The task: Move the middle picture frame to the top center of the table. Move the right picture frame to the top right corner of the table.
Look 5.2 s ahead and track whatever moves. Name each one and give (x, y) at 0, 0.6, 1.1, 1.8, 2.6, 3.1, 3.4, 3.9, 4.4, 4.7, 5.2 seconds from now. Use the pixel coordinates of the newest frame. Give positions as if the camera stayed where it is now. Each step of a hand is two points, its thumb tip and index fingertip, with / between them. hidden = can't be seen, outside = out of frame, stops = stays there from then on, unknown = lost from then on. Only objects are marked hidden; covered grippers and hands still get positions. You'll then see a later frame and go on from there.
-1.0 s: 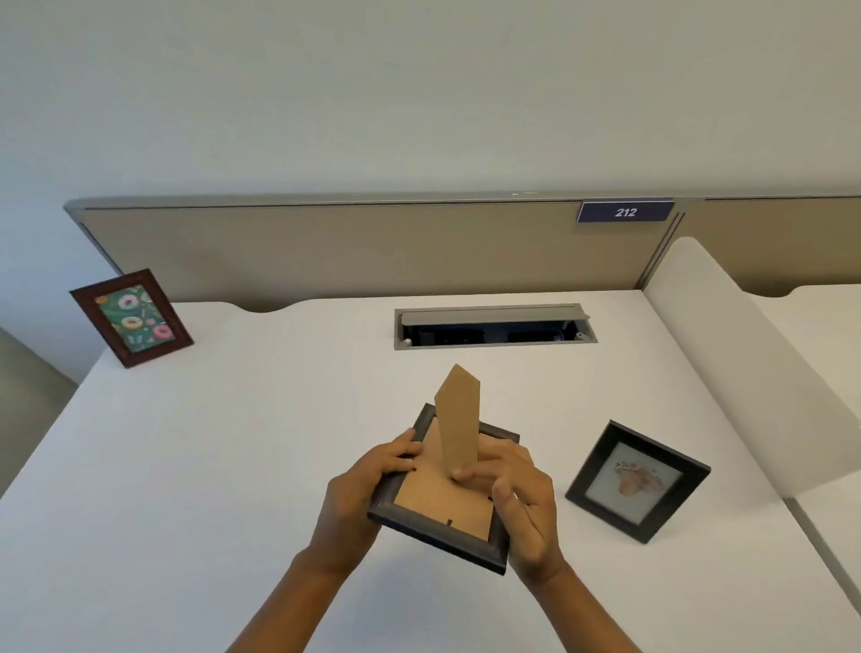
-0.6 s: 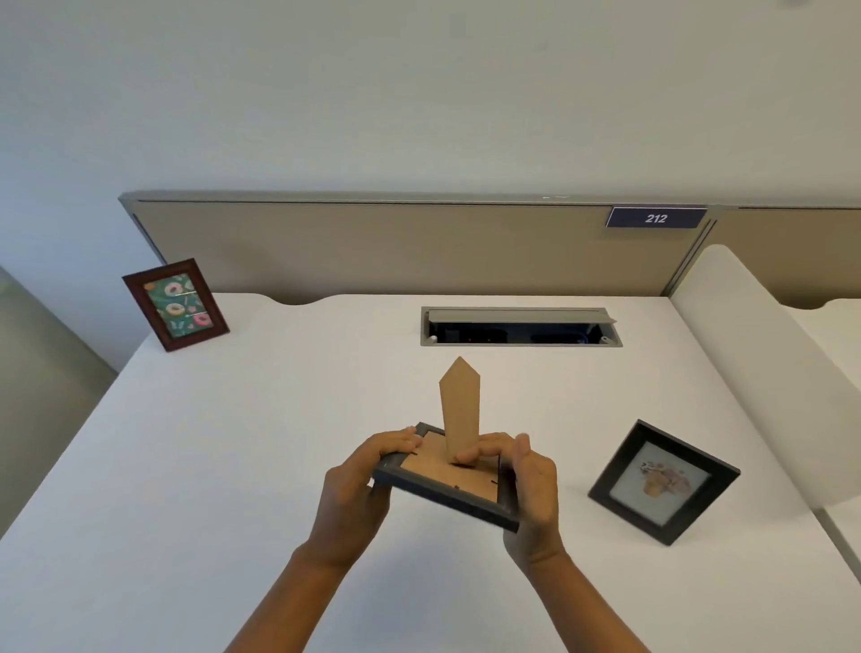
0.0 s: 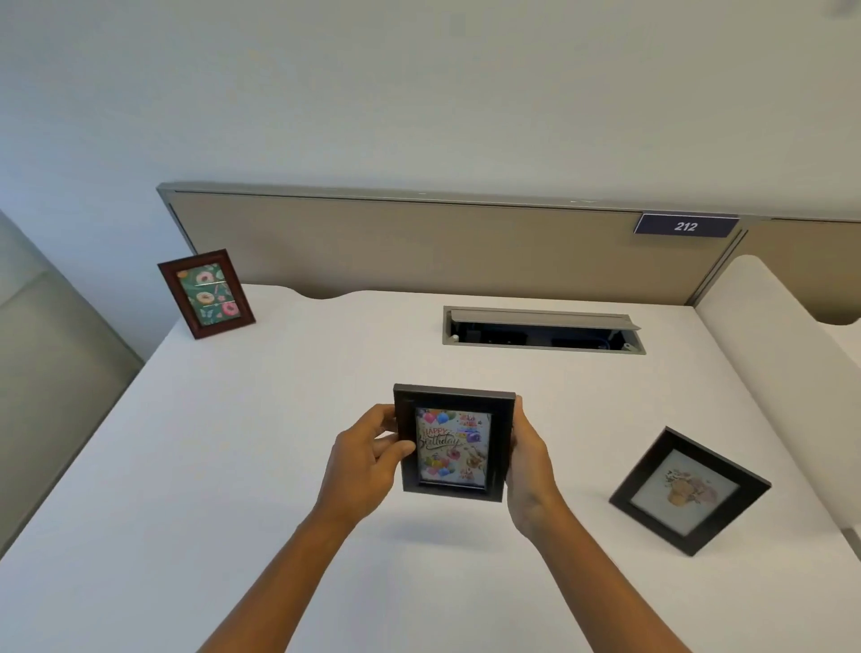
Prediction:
black frame with birthday picture: (453, 443) (431, 419) (420, 355) (416, 294) (416, 297) stops
left hand: (405, 438)/(408, 414) (393, 409)/(387, 389) (392, 347)/(389, 331) (393, 287)/(386, 278) (393, 292)/(387, 281) (393, 296)/(385, 285) (396, 294)/(374, 278) (415, 348)/(388, 319) (479, 427)/(451, 382) (531, 481)/(503, 429) (599, 492)/(573, 447)
right hand: (519, 394)/(467, 405) (481, 383)/(445, 394) (458, 328)/(441, 340) (445, 267)/(432, 282) (443, 257)/(432, 285) (439, 260)/(430, 288) (448, 263)/(443, 288) (468, 349)/(488, 330) (525, 443)/(547, 413) (587, 512)/(611, 476) (722, 550)/(723, 546)

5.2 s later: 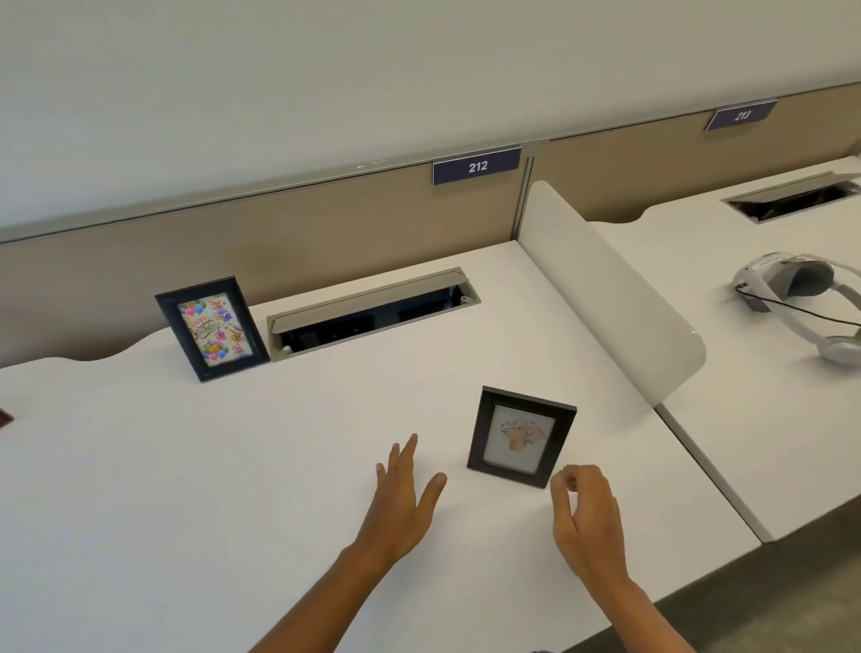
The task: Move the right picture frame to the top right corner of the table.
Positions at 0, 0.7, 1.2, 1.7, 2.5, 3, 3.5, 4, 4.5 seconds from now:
black frame with flower pot picture: (519, 438) (519, 437) (518, 450) (499, 433) (484, 438) (514, 363) (517, 273) (513, 263) (513, 263)
left hand: (441, 475)/(413, 434) (477, 423)/(486, 396) (467, 440)/(489, 428) (445, 446)/(459, 429) (443, 413)/(448, 383) (481, 341)/(481, 323) (488, 258)/(488, 253) (485, 251)/(485, 244) (486, 249)/(484, 243)
right hand: (558, 481)/(556, 478) (586, 389)/(535, 401) (577, 401)/(523, 422) (531, 444)/(505, 431) (535, 361)/(497, 404) (542, 299)/(527, 326) (535, 222)/(529, 236) (529, 220)/(523, 231) (528, 214)/(521, 229)

